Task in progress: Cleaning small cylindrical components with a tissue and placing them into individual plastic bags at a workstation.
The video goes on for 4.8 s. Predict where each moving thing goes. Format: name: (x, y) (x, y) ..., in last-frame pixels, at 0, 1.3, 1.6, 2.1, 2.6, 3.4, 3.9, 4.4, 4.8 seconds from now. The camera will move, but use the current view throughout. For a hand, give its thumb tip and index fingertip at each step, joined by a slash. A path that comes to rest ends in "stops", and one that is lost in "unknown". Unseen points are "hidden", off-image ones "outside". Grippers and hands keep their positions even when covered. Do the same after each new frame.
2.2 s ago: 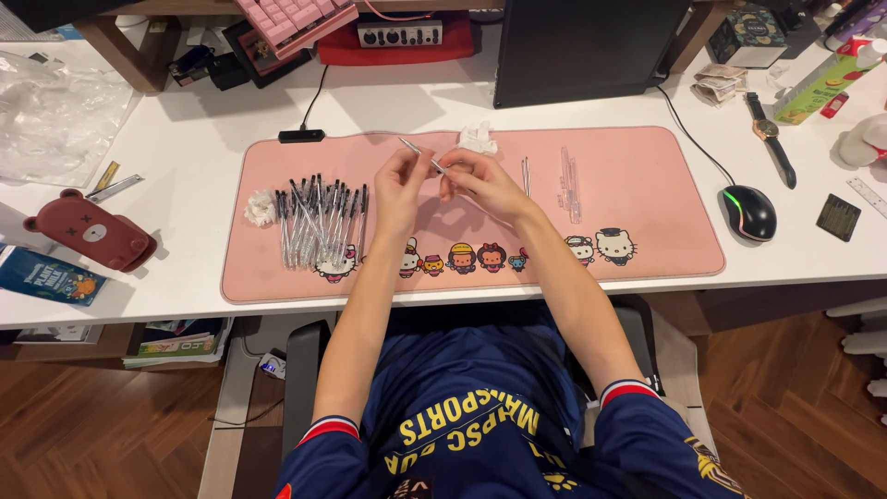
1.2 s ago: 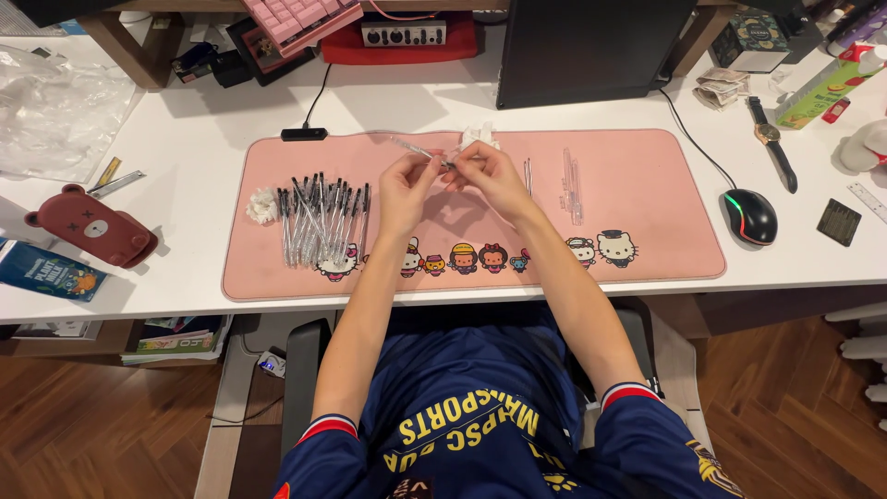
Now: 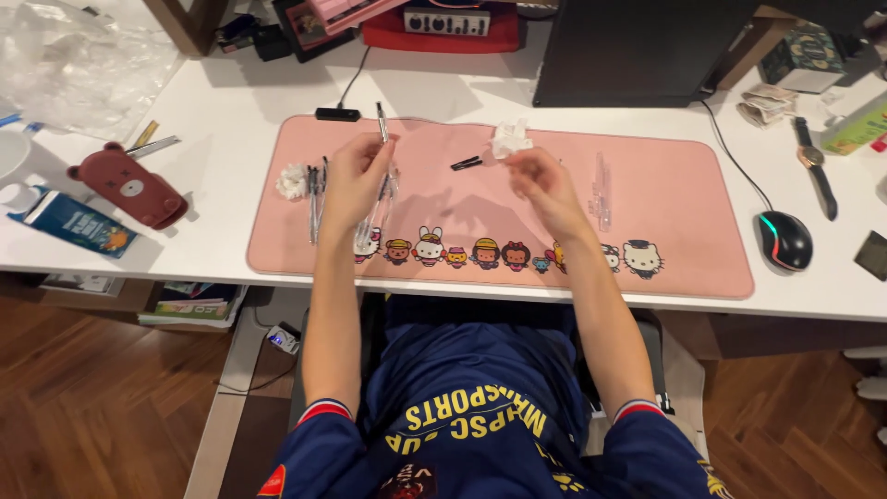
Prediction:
clear pen with black cap: (384, 139) (394, 205) stops
crumpled white tissue: (511, 139) (511, 139) (511, 139) (503, 147) (487, 134) (503, 137) (523, 127) (483, 147) (487, 146)
clear pen barrel: (599, 189) hidden (504, 173) (440, 126) (484, 122) (478, 158) (462, 120) (494, 129) (499, 127)
left hand: (395, 145)/(397, 139) (491, 179)/(494, 176) (518, 172)/(523, 168) (435, 126)/(450, 131) (474, 143)/(474, 135) (486, 162)/(479, 161) (456, 138)/(457, 146) (479, 153)/(476, 161) (483, 154)/(482, 163)
right hand: (512, 174)/(507, 157) (625, 170)/(634, 166) (516, 175)/(513, 170) (506, 159)/(501, 139) (486, 141)/(486, 122) (506, 136)/(507, 138) (508, 136)/(520, 126) (481, 146)/(481, 136) (493, 144)/(484, 139)

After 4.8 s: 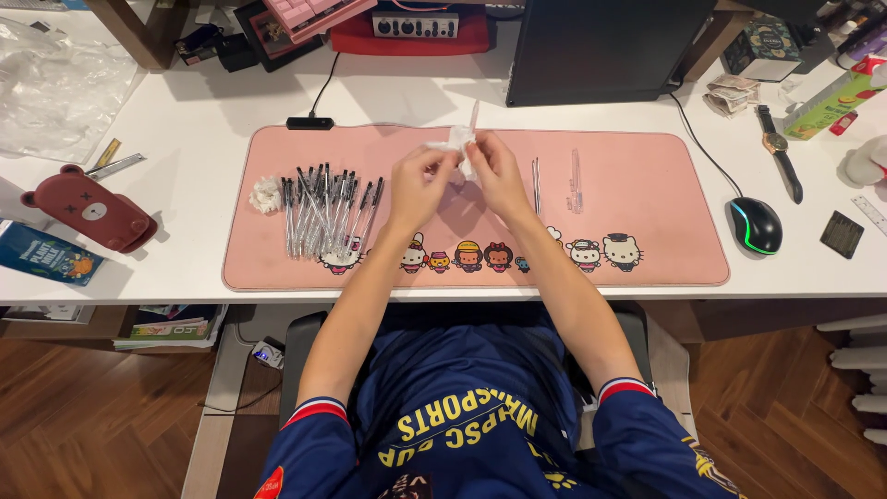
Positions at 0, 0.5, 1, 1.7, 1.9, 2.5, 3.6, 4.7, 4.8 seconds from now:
crumpled white tissue: (460, 147) (448, 178) (456, 170) (495, 141) (527, 117) (511, 111) stops
clear pen barrel: (471, 128) (441, 149) (433, 130) (400, 142) (431, 139) (430, 135) (426, 139) (459, 182) (460, 181)
left hand: (458, 155)/(457, 165) (447, 146)/(454, 152) (444, 146)/(451, 149) (387, 127)/(396, 128) (427, 141)/(432, 150) (425, 142)/(430, 146) (426, 140)/(425, 141) (475, 175)/(470, 163) (471, 171)/(473, 162)
right hand: (467, 145)/(458, 140) (452, 162)/(449, 173) (458, 153)/(451, 157) (498, 128)/(502, 122) (532, 128)/(538, 99) (573, 181)/(582, 177) (482, 145)/(488, 140) (483, 134)/(488, 119) (477, 133)/(480, 116)

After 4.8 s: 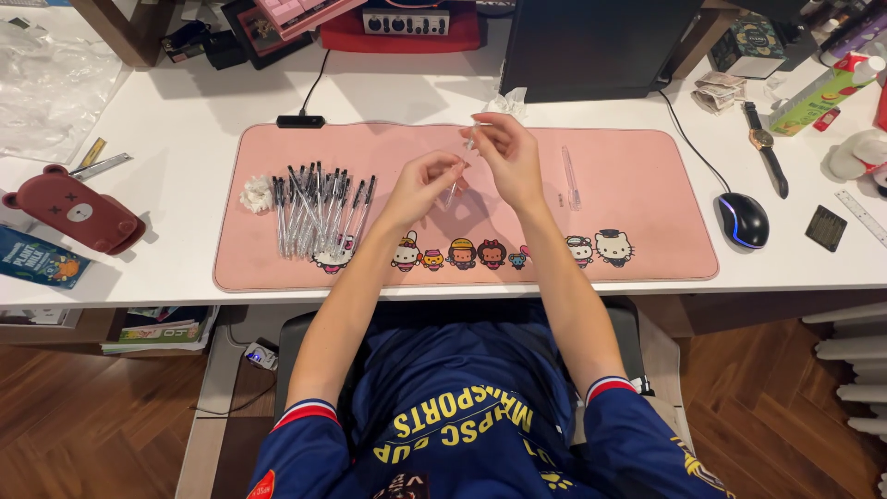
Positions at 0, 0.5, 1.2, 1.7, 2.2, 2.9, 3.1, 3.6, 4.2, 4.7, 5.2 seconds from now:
crumpled white tissue: (507, 103) (507, 103) (497, 108) (499, 106) (499, 106) (499, 106) (499, 106) (499, 106) (490, 101) (451, 138) (463, 141)
clear pen barrel: (455, 180) (407, 127) (451, 163) (453, 181) (445, 204) stops
thin pen refill: (528, 185) (528, 185) (528, 185) (528, 185) (531, 195) (512, 156) (492, 112) (448, 125) (446, 125) (457, 119) (471, 128)
left hand: (465, 169)/(466, 161) (407, 135)/(413, 136) (452, 177)/(447, 176) (458, 191)/(447, 191) (451, 179)/(441, 179) (456, 160)/(457, 165) (469, 158)/(475, 165) (442, 156)/(446, 164) (443, 154)/(445, 163) (447, 155)/(450, 156) (457, 165)/(461, 166)
right hand: (471, 132)/(474, 115) (490, 97)/(486, 98) (501, 124)/(496, 109) (530, 131)/(538, 141) (529, 165)/(537, 173) (507, 142)/(507, 141) (477, 115)/(477, 118) (472, 110)/(474, 100) (498, 105)/(499, 104) (454, 144)/(453, 135) (460, 141)/(464, 151)

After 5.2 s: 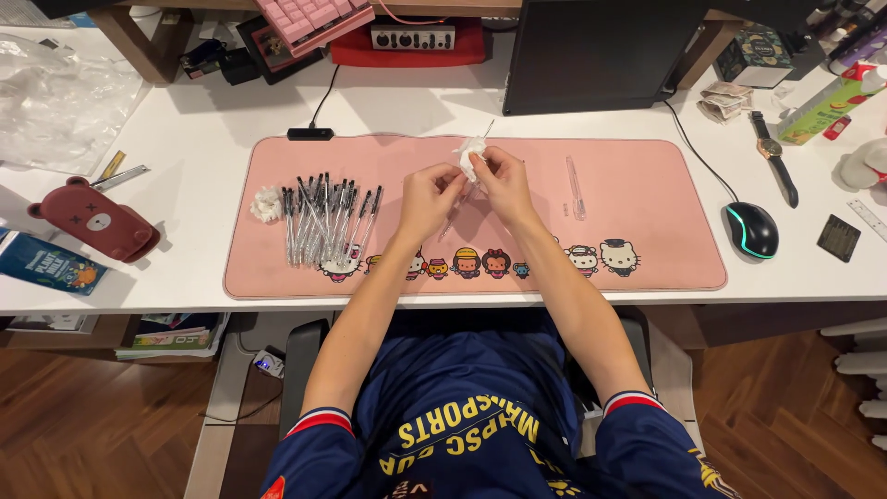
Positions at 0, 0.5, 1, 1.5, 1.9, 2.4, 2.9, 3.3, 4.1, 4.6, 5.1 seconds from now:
crumpled white tissue: (471, 155) (492, 143) (467, 160) (458, 190) (461, 191) (465, 185) (493, 119) (485, 114) stops
clear pen barrel: (450, 222) (450, 222) (450, 222) (450, 222) (450, 222) (450, 222) (450, 222) (450, 222) (463, 205) (470, 198) (481, 196)
thin pen refill: (480, 143) (472, 170) (473, 137) (451, 161) (447, 163) (429, 161) (433, 162) (439, 160) (522, 129) (528, 144) (530, 141)
left hand: (465, 178)/(469, 179) (469, 181)/(472, 182) (467, 174)/(463, 177) (451, 160)/(458, 166) (455, 164)/(456, 166) (407, 148)/(410, 145) (421, 150)/(422, 145) (426, 152)/(426, 149) (465, 211)/(442, 212) (468, 206)/(465, 210) (476, 202)/(480, 218)
right hand: (469, 154)/(472, 165) (496, 137)/(492, 145) (461, 161)/(460, 168) (452, 189)/(447, 188) (456, 190)/(454, 196) (464, 181)/(459, 184) (502, 131)/(510, 104) (460, 164)/(454, 148) (546, 119)/(538, 109) (554, 121)/(557, 112) (561, 120)/(560, 114)

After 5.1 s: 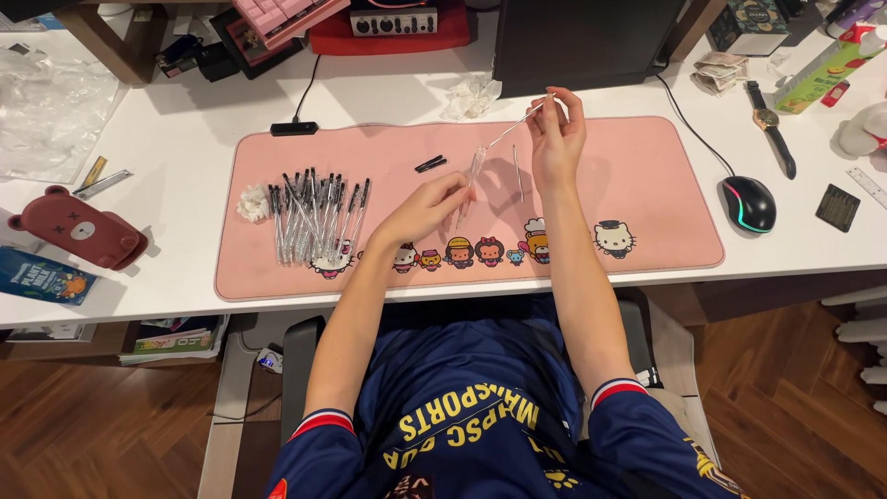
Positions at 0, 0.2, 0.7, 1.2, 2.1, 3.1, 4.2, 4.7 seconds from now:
crumpled white tissue: (471, 97) (471, 97) (471, 97) (471, 97) (471, 97) (461, 102) (462, 121) (459, 127)
clear pen barrel: (470, 183) (473, 185) (472, 187) (459, 174) (448, 198) (445, 209) stops
thin pen refill: (517, 123) (518, 123) (496, 141) (463, 158) hidden hidden hidden hidden
black pen cap: (428, 161) (428, 161) (428, 161) (428, 161) (428, 161) hidden (457, 141) (452, 141)
left hand: (466, 189)/(470, 205) (467, 194)/(471, 209) (468, 190)/(476, 202) (454, 175)/(465, 185) (458, 200)/(437, 208) (430, 152)/(428, 150) (450, 139)/(460, 153) (452, 146)/(451, 144)
right hand: (549, 99)/(548, 93) (550, 99)/(548, 93) (510, 114)/(509, 106) (475, 138)/(467, 127) (455, 185)/(453, 179) (468, 112)/(470, 100) (470, 125)/(469, 121) (465, 131)/(464, 135)

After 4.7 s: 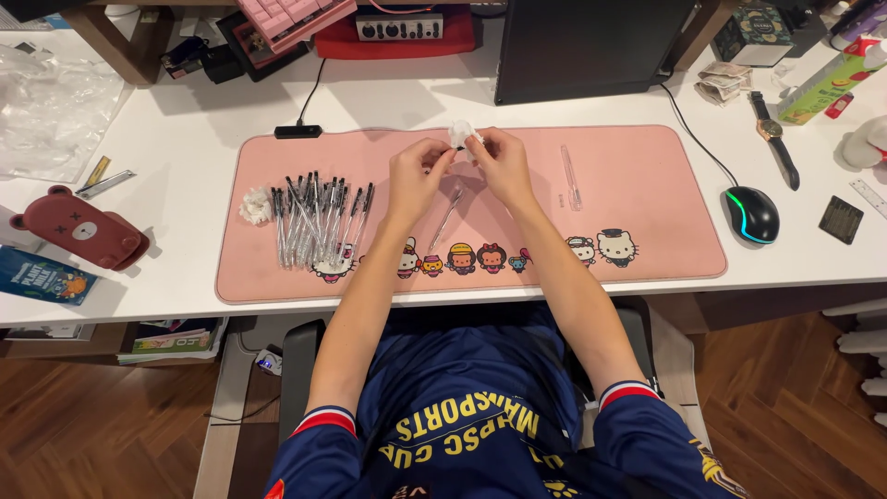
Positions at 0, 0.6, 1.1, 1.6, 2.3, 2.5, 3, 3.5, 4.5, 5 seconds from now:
crumpled white tissue: (462, 134) (474, 126) (457, 139) (470, 130) (470, 130) (472, 124) (477, 126) stops
black pen cap: (455, 148) (426, 132) (443, 147) (462, 146) (462, 146) (462, 141) (466, 143) (464, 149) (460, 168) (467, 156)
left hand: (454, 153)/(454, 151) (428, 129)/(429, 126) (451, 150)/(441, 145) (457, 150)/(461, 153) (459, 152)/(464, 154) (455, 151)/(460, 154) (459, 156)/(462, 157) (457, 157)/(461, 161) (446, 144)/(441, 165) (445, 185)/(425, 196)
right hand: (467, 138)/(466, 142) (476, 127)/(472, 125) (457, 141)/(453, 136) (475, 133)/(468, 129) (474, 132)/(472, 138) (476, 127)/(469, 131) (479, 124)/(473, 129) (475, 130)/(471, 132) (449, 155)/(440, 143) (469, 142)/(463, 127)

